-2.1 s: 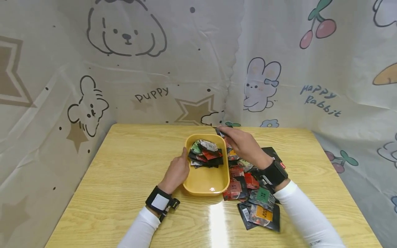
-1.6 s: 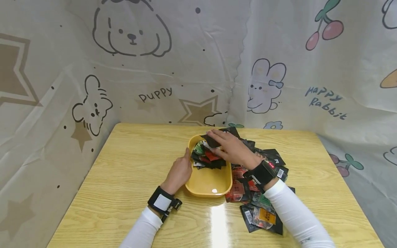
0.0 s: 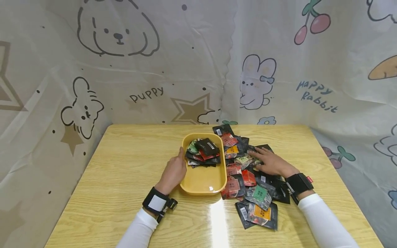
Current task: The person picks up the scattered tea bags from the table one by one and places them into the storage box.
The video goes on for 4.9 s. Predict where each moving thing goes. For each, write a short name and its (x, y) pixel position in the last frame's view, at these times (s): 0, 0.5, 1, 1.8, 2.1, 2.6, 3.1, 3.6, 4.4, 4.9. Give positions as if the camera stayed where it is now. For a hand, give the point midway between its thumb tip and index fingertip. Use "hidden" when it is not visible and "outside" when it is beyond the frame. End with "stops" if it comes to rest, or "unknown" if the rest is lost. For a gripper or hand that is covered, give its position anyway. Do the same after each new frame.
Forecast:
tea bag with pale yellow label: (254, 161) (246, 154) (240, 133) (194, 147) (200, 177) stops
black tea bag with barcode: hidden hidden hidden (262, 159) (262, 159) (262, 159) (262, 159) (260, 159) (265, 146) (233, 129)
right hand: (246, 157) (252, 152) (242, 133) (193, 150) (195, 156) (240, 138) (252, 158) (254, 156) (260, 146) (232, 136)

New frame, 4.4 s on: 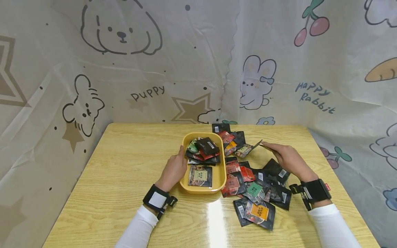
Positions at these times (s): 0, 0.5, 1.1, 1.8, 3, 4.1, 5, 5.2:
black tea bag with barcode: (264, 145) (234, 128) (202, 151) (200, 174) stops
tea bag with bright red label: (275, 172) (275, 172) (275, 172) (275, 172) (272, 167) (261, 147) (202, 142) (203, 142)
right hand: (260, 145) (232, 134) (196, 151) (216, 144) (263, 164) (252, 145) (199, 142) (203, 142)

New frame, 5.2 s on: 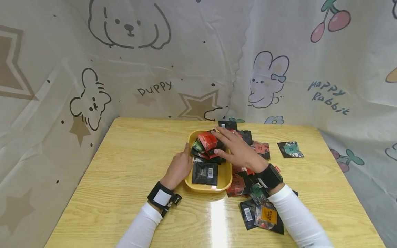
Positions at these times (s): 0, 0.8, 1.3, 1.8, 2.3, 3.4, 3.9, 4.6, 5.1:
tea bag with green label: (290, 149) (290, 149) (287, 148) (263, 126) (226, 148) (205, 176) stops
tea bag with pink label: (261, 149) (261, 149) (261, 149) (261, 149) (261, 149) (261, 149) (259, 148) (263, 135) (226, 137)
right hand: (210, 141) (271, 142) (279, 146) (256, 127) (220, 144) (242, 137) (250, 148) (258, 134) (226, 140)

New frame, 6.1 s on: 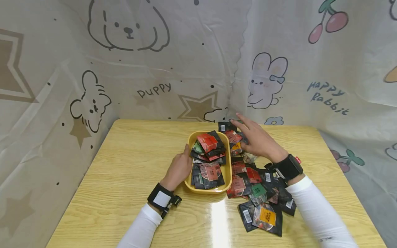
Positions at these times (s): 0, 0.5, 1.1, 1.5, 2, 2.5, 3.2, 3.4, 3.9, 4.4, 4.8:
tea bag with red label: (233, 137) (231, 138) (237, 136) (234, 128) (216, 155) (214, 175) stops
tea bag with orange label: (236, 147) (236, 147) (236, 147) (236, 147) (236, 147) (236, 147) (236, 147) (242, 149) (244, 146) (237, 131) (208, 155)
right hand: (230, 133) (221, 142) (233, 133) (231, 127) (213, 151) (210, 169) (234, 150) (234, 148) (237, 143) (234, 130) (208, 152)

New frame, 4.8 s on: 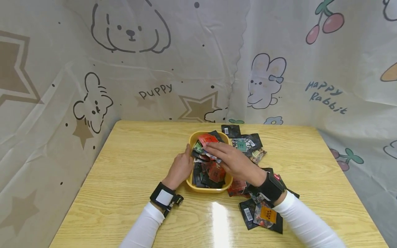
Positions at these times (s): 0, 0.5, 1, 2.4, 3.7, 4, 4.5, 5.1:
tea bag with orange label: (209, 154) (211, 177) stops
tea bag with green label: (243, 146) (243, 146) (243, 146) (225, 122) (200, 154) stops
black tea bag with barcode: (231, 131) (231, 131) (231, 131) (231, 131) (231, 131) (231, 131) (232, 132) (234, 120)
right hand: (209, 151) (205, 180) (225, 136) (226, 126) (224, 127) (225, 132) (225, 136) (232, 122)

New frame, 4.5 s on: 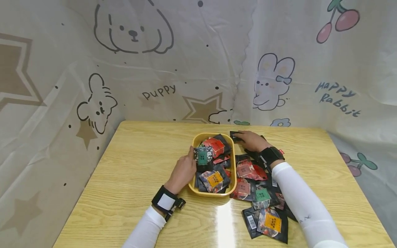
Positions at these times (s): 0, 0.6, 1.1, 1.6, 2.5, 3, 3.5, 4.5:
black tea bag with barcode: (236, 135) (239, 122) (221, 150) (218, 168) stops
black tea bag with barcode: hidden (256, 149) (256, 149) (256, 149) (256, 149) (254, 148) (255, 150) (206, 138)
right hand: (230, 138) (236, 124) (219, 150) (221, 148) (244, 147) (244, 148) (249, 145) (209, 135)

